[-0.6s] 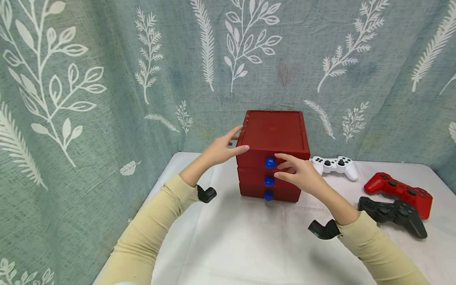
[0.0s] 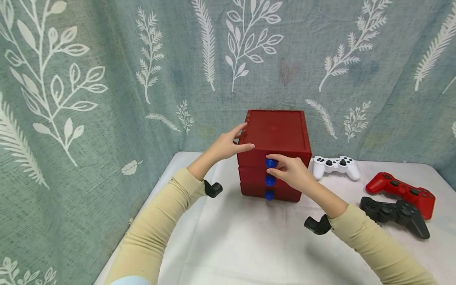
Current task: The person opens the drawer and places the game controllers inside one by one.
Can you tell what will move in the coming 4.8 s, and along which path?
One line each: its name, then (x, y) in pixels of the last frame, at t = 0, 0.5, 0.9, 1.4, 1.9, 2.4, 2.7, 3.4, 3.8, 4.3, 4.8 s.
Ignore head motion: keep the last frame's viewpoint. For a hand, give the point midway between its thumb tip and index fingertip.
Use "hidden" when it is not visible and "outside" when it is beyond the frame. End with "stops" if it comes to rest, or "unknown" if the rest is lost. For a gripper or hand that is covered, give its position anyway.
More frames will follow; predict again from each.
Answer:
red drawer with blue knob: (272, 162) (272, 161) (272, 161) (272, 162) (272, 165) (272, 170) (271, 175) (272, 186) (271, 193) stops
right hand: (258, 164) (258, 164) (258, 164) (258, 166) (258, 170) (258, 175) (257, 181) (258, 194) (257, 201) (260, 207) (284, 199)

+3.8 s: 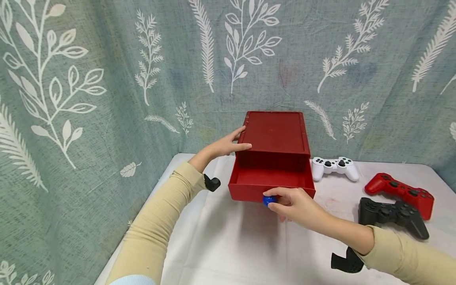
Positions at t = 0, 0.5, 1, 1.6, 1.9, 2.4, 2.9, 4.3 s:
right hand: (257, 202) (259, 209) (283, 201) (317, 183) (336, 178) (360, 180) (375, 187) (379, 209)

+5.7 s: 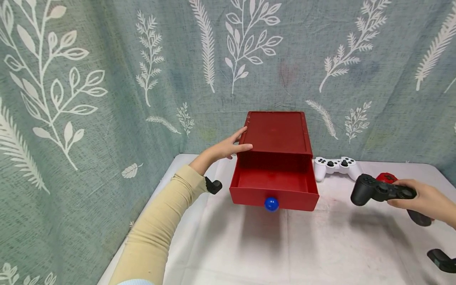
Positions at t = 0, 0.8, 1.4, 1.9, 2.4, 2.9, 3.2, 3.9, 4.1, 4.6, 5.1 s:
black game controller: (390, 192) (388, 167) (368, 151) (346, 146) (320, 148) (296, 153) (288, 157) (278, 169) (278, 171) (277, 176) (277, 177)
right hand: (379, 192) (381, 166) (360, 152) (336, 146) (311, 154) (288, 160) (282, 162) (270, 172) (269, 174) (268, 176) (269, 179)

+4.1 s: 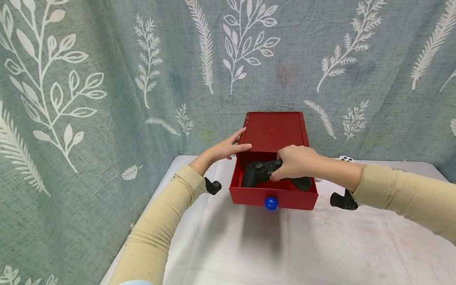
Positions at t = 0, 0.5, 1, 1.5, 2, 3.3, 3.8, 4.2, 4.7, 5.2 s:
right hand: (268, 174) (267, 176) (268, 179) (270, 177) (271, 175) (265, 205) (262, 209) (260, 209) (259, 207) (258, 201)

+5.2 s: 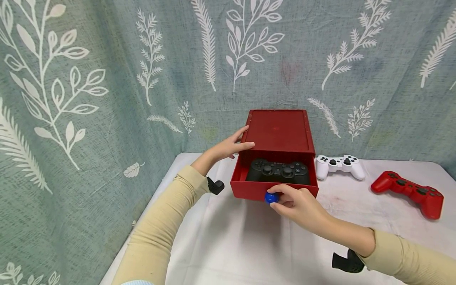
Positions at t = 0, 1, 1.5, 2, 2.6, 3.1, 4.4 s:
red drawer with blue knob: (273, 192) (273, 182) (274, 174) (275, 166) (275, 161) stops
right hand: (260, 201) (260, 188) (261, 178) (263, 169) (263, 163) (269, 166) (263, 184)

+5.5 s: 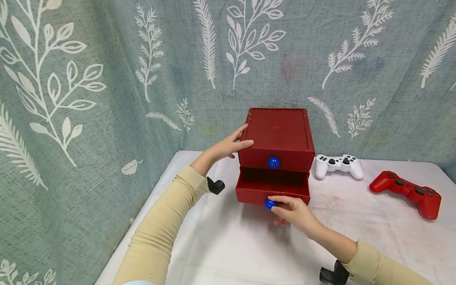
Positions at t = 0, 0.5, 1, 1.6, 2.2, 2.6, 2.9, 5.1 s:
right hand: (261, 203) (261, 208) (266, 210) (297, 200) (331, 178) (356, 165) (376, 156) unknown

